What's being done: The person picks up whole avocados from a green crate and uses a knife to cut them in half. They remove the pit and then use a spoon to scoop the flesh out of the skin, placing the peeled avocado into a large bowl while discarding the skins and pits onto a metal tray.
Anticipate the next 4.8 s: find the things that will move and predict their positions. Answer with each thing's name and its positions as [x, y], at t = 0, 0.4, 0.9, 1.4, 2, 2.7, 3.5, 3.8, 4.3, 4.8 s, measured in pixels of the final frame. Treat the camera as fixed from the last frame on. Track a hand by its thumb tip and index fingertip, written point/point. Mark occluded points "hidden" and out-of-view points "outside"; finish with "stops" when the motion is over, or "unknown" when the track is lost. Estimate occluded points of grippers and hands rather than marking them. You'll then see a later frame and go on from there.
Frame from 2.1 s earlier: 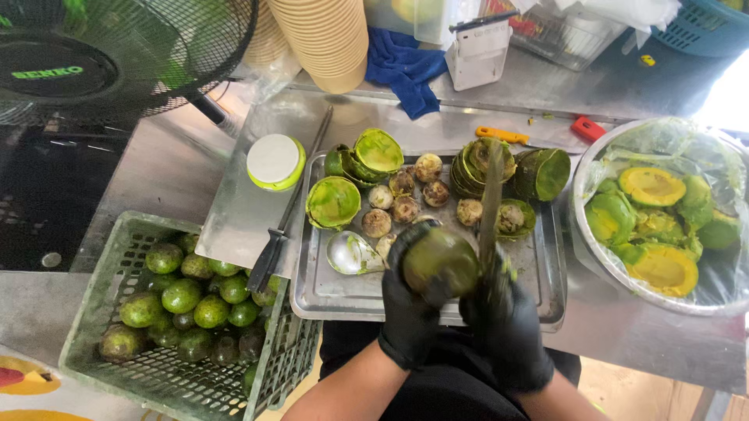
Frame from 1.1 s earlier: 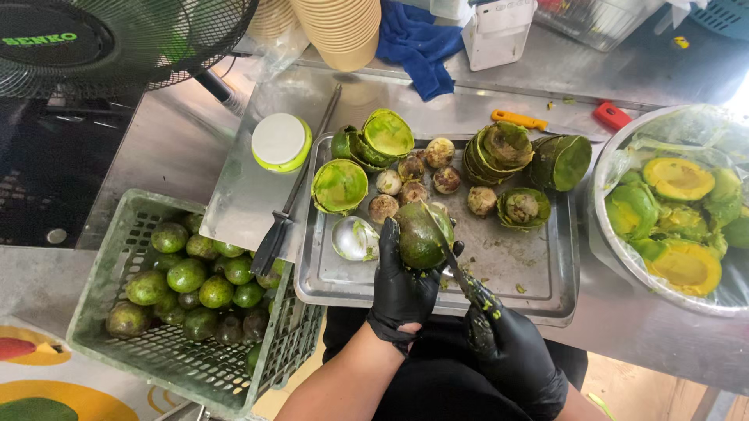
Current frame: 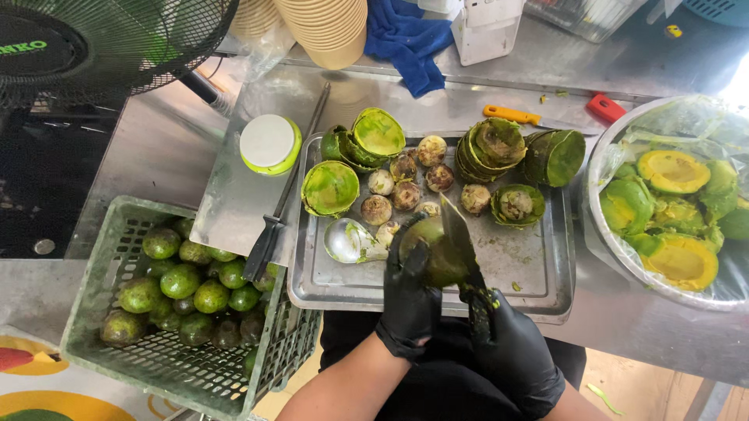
large black-handled knife: [467, 267] [464, 257] [472, 264] [479, 265] [469, 277] [496, 231] [480, 252] [478, 270] [491, 262] [480, 275]
avocado, cut to the half with the pit: [435, 251] [425, 250] [430, 249] [433, 249] [424, 261] [461, 247] [441, 246] [430, 257] [452, 251] [435, 249]
left hand: [433, 249]/[428, 223] [441, 266]/[420, 216] [426, 257]/[421, 217] [448, 293]/[425, 185] [427, 265]/[423, 223] [471, 270]/[463, 223] [426, 247]/[428, 211] [441, 265]/[436, 220] [454, 259]/[447, 193] [443, 265]/[428, 211]
right hand: [471, 316]/[475, 293] [482, 310]/[479, 294] [463, 303]/[461, 289] [497, 319]/[488, 299] [476, 328]/[471, 311] [501, 280]/[493, 292] [471, 293]/[465, 298] [496, 320]/[493, 308] [483, 294]/[475, 302] [479, 323]/[480, 310]

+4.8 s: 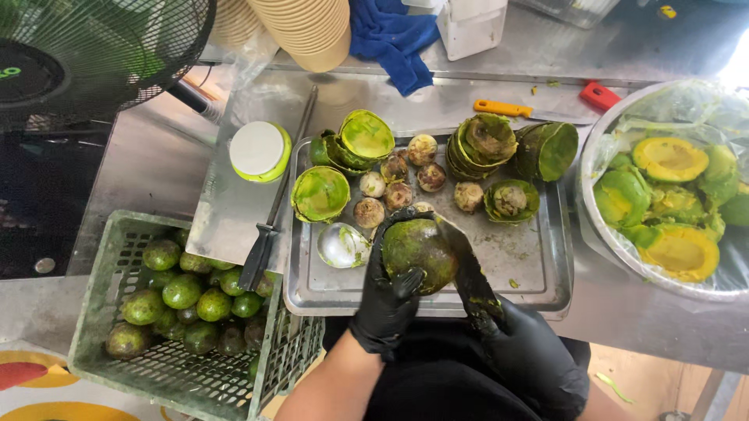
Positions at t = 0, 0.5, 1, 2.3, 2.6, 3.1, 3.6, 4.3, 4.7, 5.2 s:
large black-handled knife: [470, 275] [475, 265] [519, 141] [520, 195] stops
avocado, cut to the half with the pit: [419, 255] [410, 252] [388, 268] [431, 258] [389, 245] [405, 257] [411, 259] [376, 262] [338, 270] [358, 267]
pitless avocado half: hidden hidden hidden [465, 267] [470, 247] [464, 237] stops
brown avocado pit: hidden hidden hidden hidden [390, 244] [420, 251] [445, 241] [446, 190] [421, 189] [421, 189]
left hand: [427, 272]/[411, 215] [416, 263]/[406, 208] [363, 258]/[382, 237] [444, 275]/[434, 228] [359, 236]/[384, 219] [409, 266]/[404, 226] [398, 262]/[406, 228] [362, 290]/[360, 234] [300, 256]/[334, 232] [321, 258]/[347, 233]
right hand: [474, 323]/[475, 309] [500, 309]/[489, 298] [522, 197]/[537, 183] [478, 254]/[463, 235] [488, 237]/[481, 219] [426, 292]/[418, 242] [465, 246]/[459, 224] [465, 188]/[458, 161] [488, 211]/[490, 183] [405, 268]/[404, 254]

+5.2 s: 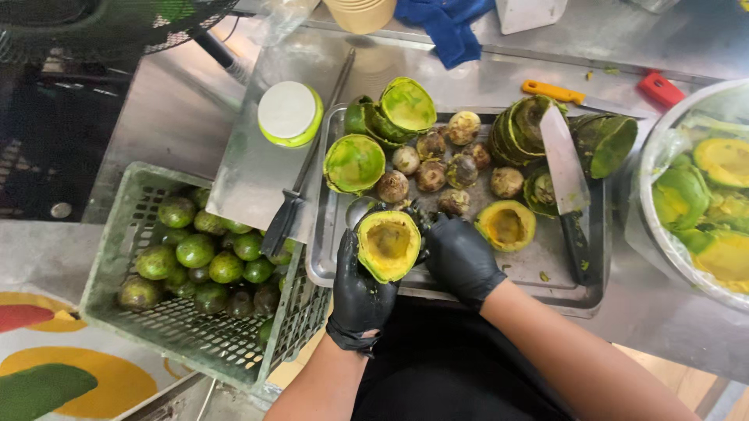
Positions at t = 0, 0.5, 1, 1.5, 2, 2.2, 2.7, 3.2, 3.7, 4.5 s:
large metal spoon: [365, 212] [414, 243] [450, 250] [461, 256] [465, 228] [467, 234] [473, 245] [477, 255] [484, 265] [486, 253]
avocado, cut to the half with the pit: [389, 244] [357, 236] [369, 232] [375, 231] [405, 233] [412, 240] [438, 244] [446, 248] [447, 249] [457, 250]
left hand: [351, 232]/[379, 209] [333, 239]/[349, 208] [372, 232]/[367, 205] [372, 240]/[366, 216] [425, 250]/[394, 206] [438, 256]/[400, 209] [458, 261]/[433, 211] [439, 246]/[446, 217] [423, 227]/[437, 215] [430, 217]/[459, 222]
right hand: [430, 250]/[431, 236] [440, 269]/[455, 261] [473, 285]/[463, 264] [476, 289]/[469, 261] [473, 271]/[461, 247] [466, 274]/[464, 249] [468, 271]/[469, 254] [460, 272]/[456, 276] [468, 257]/[461, 269] [473, 269]/[476, 264]

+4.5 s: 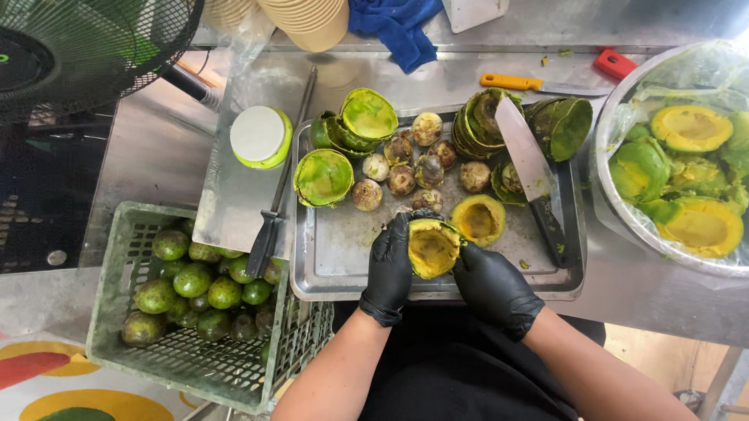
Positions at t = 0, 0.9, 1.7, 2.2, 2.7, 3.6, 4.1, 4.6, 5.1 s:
large metal spoon: [459, 248] [636, 210] outside [502, 280] [472, 244] [477, 203] [444, 242] [458, 248] [466, 221]
avocado, cut to the half with the pit: [432, 248] [404, 238] [436, 238] [477, 237] [452, 254] [409, 204] [420, 218] [427, 210] [432, 214]
peeled avocado flesh half: hidden [631, 170] [675, 154] stops
left hand: [401, 218]/[432, 220] [382, 225]/[394, 201] [407, 213]/[434, 202] [460, 240]/[456, 210] [424, 241]/[436, 223] [403, 212]/[395, 177] [395, 219]/[405, 196] [390, 196]/[423, 192] [412, 219]/[409, 193]
right hand: [455, 264]/[458, 259] [652, 207]/[622, 214] outside [492, 267]/[483, 269] [484, 281]/[485, 262] [484, 232]/[477, 219] [449, 267]/[442, 265] [463, 261]/[449, 259] [469, 242]/[476, 241]

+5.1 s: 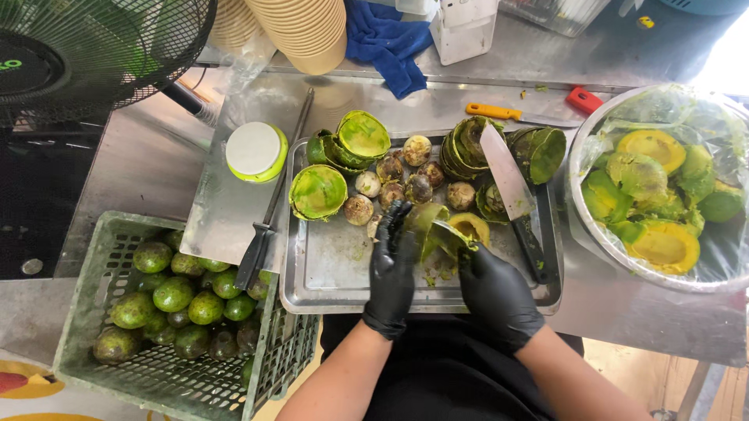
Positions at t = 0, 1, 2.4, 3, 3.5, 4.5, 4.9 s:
large metal spoon: [456, 237] [457, 226] [438, 246] [510, 274] [543, 286] [543, 286] [523, 262]
avocado, cut to the half with the pit: [426, 229] [419, 222] [416, 235] [382, 223] [338, 157] stops
pitless avocado half: [470, 229] [470, 229] [470, 229] [470, 229] [470, 229] [482, 246] [485, 254]
left hand: [407, 233]/[405, 210] [408, 230]/[393, 203] [396, 240]/[395, 215] [346, 215]/[367, 200] [318, 147]/[300, 126] [497, 260]/[471, 220] [479, 246]/[473, 227]
right hand: [459, 258]/[466, 257] [465, 256]/[468, 245] [444, 276]/[447, 263] [509, 280]/[493, 290] [546, 291]/[532, 297] [543, 287]/[527, 288] [521, 266]/[506, 269]

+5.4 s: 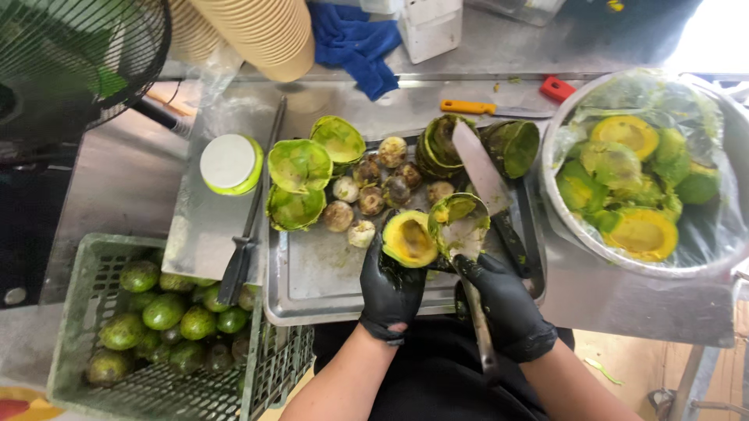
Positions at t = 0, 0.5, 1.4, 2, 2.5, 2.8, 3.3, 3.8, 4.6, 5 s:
large metal spoon: [466, 255] [448, 244] [438, 259] [442, 256] [449, 260] [453, 259] [450, 284] [454, 291] [651, 160] [664, 166]
pitless avocado half: [410, 239] [390, 244] [414, 251] [425, 248] [428, 248] [437, 251] [429, 245] [425, 257] [413, 250] [409, 265]
left hand: [426, 251]/[404, 218] [386, 242]/[384, 221] [410, 243]/[410, 223] [414, 229]/[419, 219] [424, 229]/[422, 215] [421, 224]/[427, 221] [421, 238]/[409, 212] [396, 230]/[421, 229] [407, 254]/[406, 225] [402, 261]/[405, 235]
right hand: [467, 261]/[451, 252] [463, 278]/[450, 274] [446, 286]/[447, 276] [452, 285]/[454, 271] [453, 283]/[456, 271] [463, 284]/[461, 273] [444, 283]/[432, 280] [444, 288]/[439, 296] [671, 200]/[686, 205] [663, 217]/[676, 196]

